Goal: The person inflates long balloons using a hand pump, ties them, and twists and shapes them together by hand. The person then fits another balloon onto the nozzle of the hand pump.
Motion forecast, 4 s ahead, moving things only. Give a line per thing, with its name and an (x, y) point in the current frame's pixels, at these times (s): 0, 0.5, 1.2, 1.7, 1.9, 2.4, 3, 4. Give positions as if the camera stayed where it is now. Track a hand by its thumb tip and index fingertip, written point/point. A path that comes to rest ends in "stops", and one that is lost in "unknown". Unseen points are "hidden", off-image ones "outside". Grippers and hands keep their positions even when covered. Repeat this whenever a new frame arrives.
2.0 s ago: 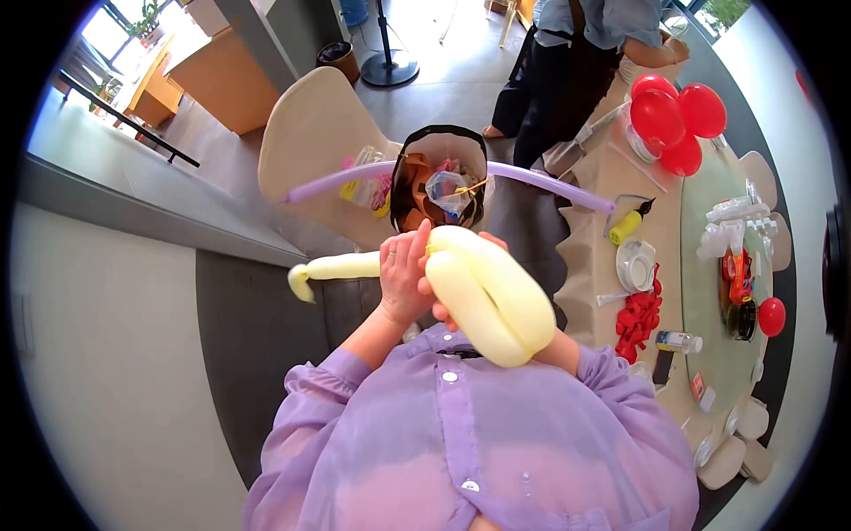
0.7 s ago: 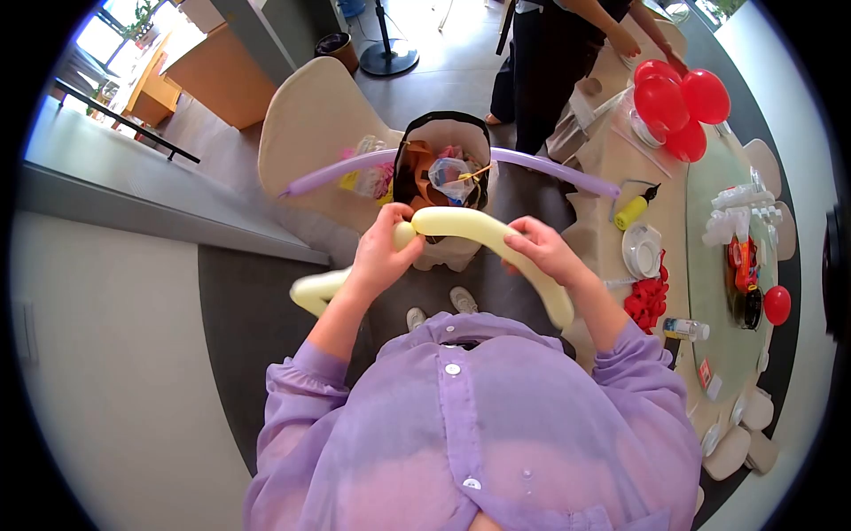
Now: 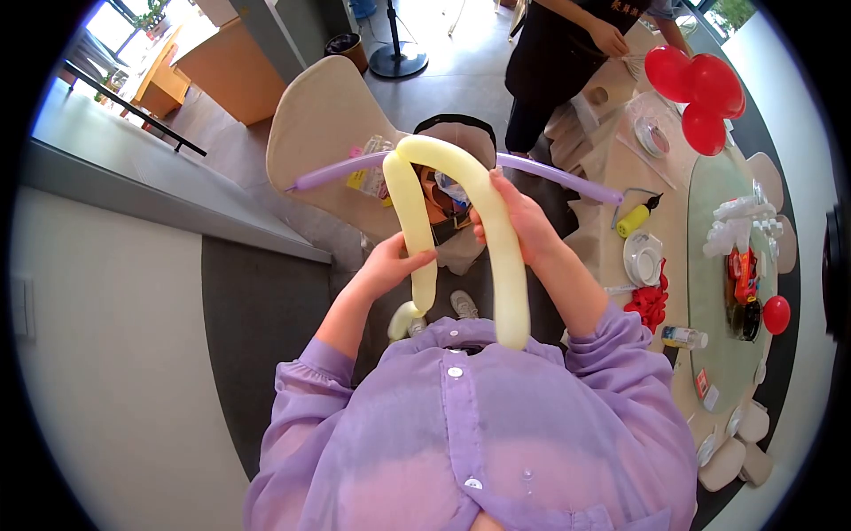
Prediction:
long pale yellow balloon: (423, 150) (364, 197) (398, 228) (406, 212) (416, 197) (382, 222) (389, 231) (469, 159)
left hand: (432, 252)/(426, 243) (406, 208)/(406, 194) (433, 244)/(436, 216) (467, 268)/(445, 212) (472, 276)/(453, 217) (438, 248)/(433, 229) (413, 247)/(416, 233) (472, 217)/(469, 202)
right hand: (495, 174)/(473, 197) (418, 234)/(418, 204) (503, 176)/(485, 177) (505, 180)/(485, 184) (518, 182)/(493, 184) (476, 211)/(474, 208) (471, 287)/(453, 252) (484, 235)/(467, 217)

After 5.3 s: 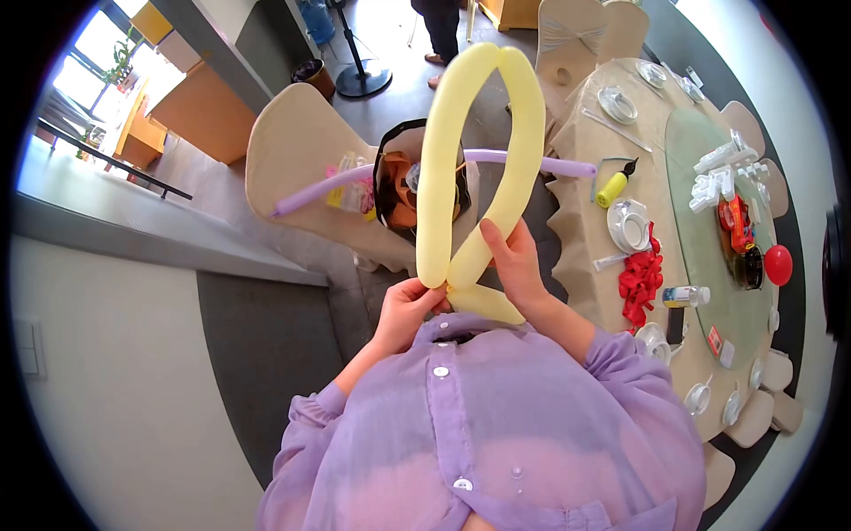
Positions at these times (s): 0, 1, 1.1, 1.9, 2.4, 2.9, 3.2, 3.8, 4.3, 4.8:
long pale yellow balloon: (512, 186) (494, 149) (486, 149) (395, 137) (392, 169) (355, 140) (381, 136) (342, 209) (324, 183) (326, 180)
left hand: (442, 287)/(449, 286) (433, 257)/(437, 250) (428, 252)/(432, 248) (398, 238)/(402, 234) (384, 248)/(386, 245) (379, 250)/(392, 248) (397, 259)/(412, 256) (434, 254)/(440, 245) (432, 229)/(440, 221) (431, 226)/(442, 222)
right hand: (487, 222)/(485, 215) (460, 203)/(475, 181) (457, 201)/(467, 178) (536, 158)/(521, 143) (524, 141)/(511, 134) (502, 219)/(494, 181) (505, 189)/(510, 152) (462, 178)/(445, 167) (442, 162)/(420, 158) (430, 172)/(414, 153)

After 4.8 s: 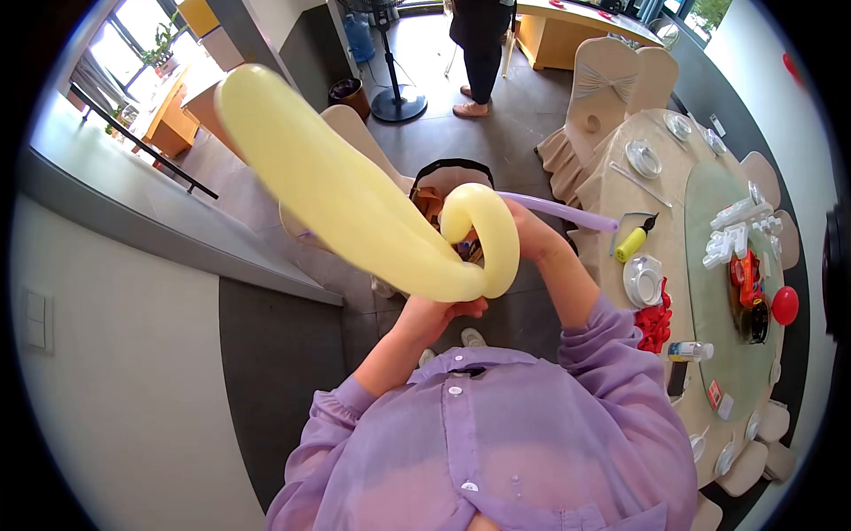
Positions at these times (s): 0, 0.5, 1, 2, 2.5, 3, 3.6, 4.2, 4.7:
long pale yellow balloon: (372, 219) (427, 180) (377, 202) (426, 184) (444, 133) (400, 199) (393, 205) (454, 170) (463, 151)
long purple balloon: (521, 200) (521, 200) (521, 200) (521, 200) (521, 200) (521, 200) (560, 126) (521, 79) (433, 69)
left hand: (468, 277)/(477, 274) (414, 287)/(421, 285) (397, 292)/(398, 288) (375, 300)/(373, 291) (370, 197)/(359, 176) (365, 209)/(365, 198) (373, 224)/(375, 211) (359, 224)/(355, 207) (364, 212)/(358, 193)
right hand: (472, 225)/(458, 203) (488, 230)/(480, 230) (508, 237)/(478, 246) (480, 253)/(474, 260) (530, 261)/(521, 266) (511, 278)/(504, 283) (516, 286)/(510, 289) (508, 275)/(503, 280) (485, 254)/(483, 259)

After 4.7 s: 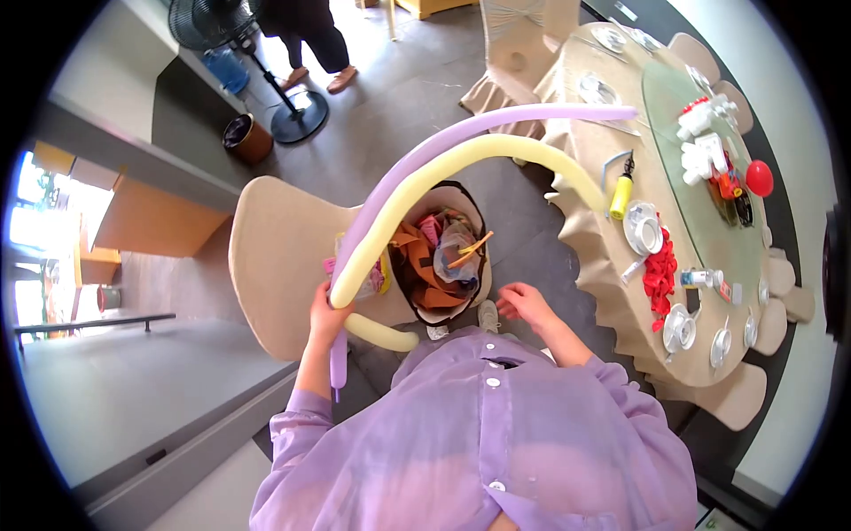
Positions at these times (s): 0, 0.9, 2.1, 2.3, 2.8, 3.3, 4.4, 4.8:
long pale yellow balloon: (425, 178) (484, 130) (387, 125) (417, 120) (343, 127) (400, 142) (462, 109) (433, 121)
long purple balloon: (415, 159) (520, 125) (433, 64) (463, 56) (375, 65) (506, 125) (595, 19) (546, 80)
left hand: (353, 303)/(332, 282) (429, 325)/(403, 276) (379, 216)/(394, 213) (406, 222)/(395, 198) (360, 214)/(336, 189) (352, 319)/(344, 283) (453, 240)/(459, 209) (461, 233)/(472, 192)
right hand: (503, 290)/(499, 292) (427, 224)/(421, 225) (424, 302)/(420, 288) (418, 307)/(417, 285) (490, 303)/(484, 301) (530, 236)/(556, 209) (561, 125)/(554, 132) (529, 106)/(534, 107)

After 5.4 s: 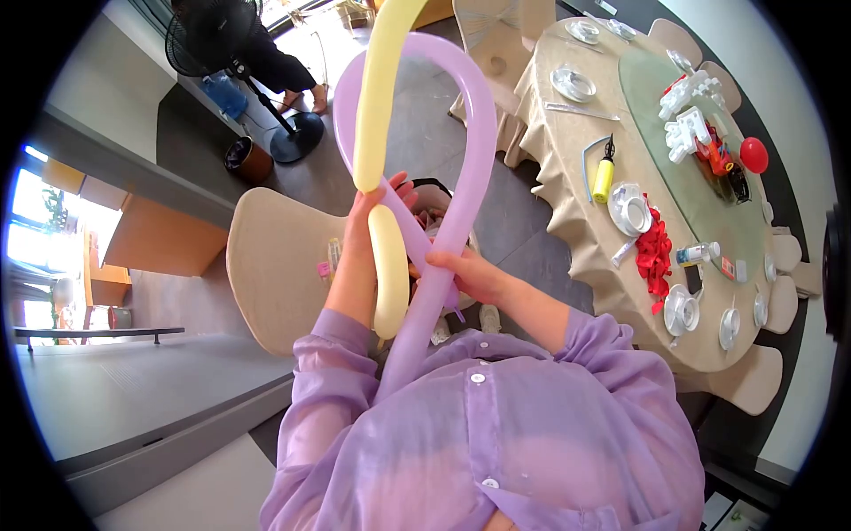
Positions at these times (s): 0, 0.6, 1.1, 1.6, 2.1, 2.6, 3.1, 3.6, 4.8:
long pale yellow balloon: (376, 106) (332, 128) (429, 222) (259, 183) (199, 219) (242, 239) (207, 205) (295, 178) (504, 225)
long purple balloon: (432, 48) (492, 63) (448, 28) (243, 103) (185, 177) (283, 146) (360, 176) stops
left hand: (377, 187)/(382, 167) (334, 256)/(336, 247) (373, 273)/(377, 265) (230, 291)/(229, 282) (224, 353)/(222, 344) (245, 368)/(239, 359) (214, 374)/(206, 362) (243, 376)/(231, 346) (541, 314)/(521, 278)
right hand: (429, 256)/(421, 248) (499, 214)/(499, 216) (526, 222)/(530, 213) (472, 224)/(477, 215) (395, 188)/(418, 151) (418, 223)/(434, 196) (447, 210)/(451, 196) (388, 77)/outside (516, 209)/(488, 202)

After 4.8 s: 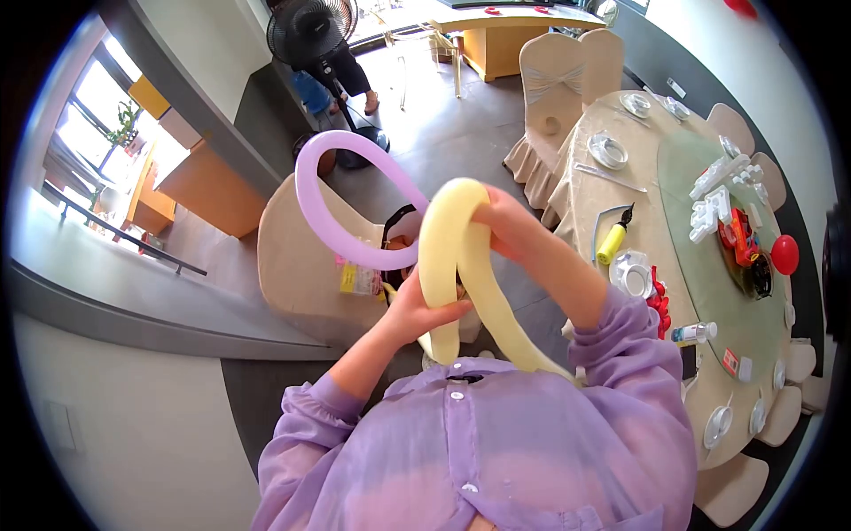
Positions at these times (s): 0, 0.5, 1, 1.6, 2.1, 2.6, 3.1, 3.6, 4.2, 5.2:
long pale yellow balloon: (449, 219) (372, 206) (343, 192) (316, 199) (362, 166) (456, 158) (444, 174) (455, 215) (470, 175) (441, 194)
left hand: (466, 303)/(461, 271) (402, 229)/(410, 186) (328, 180)/(345, 153) (337, 198)/(343, 162) (408, 218)/(411, 190) (454, 219)/(459, 199) (445, 203)/(446, 196) (437, 231)/(451, 229) (446, 221)/(431, 187) (422, 195)/(412, 190)
right hand: (458, 206)/(443, 200) (471, 191)/(453, 143) (476, 343)/(451, 318) (484, 295)/(484, 263) (520, 260)/(511, 249) (475, 302)/(463, 302) (461, 315)/(444, 311) (533, 173)/(524, 144) (509, 167)/(478, 191) (519, 206)/(498, 210)

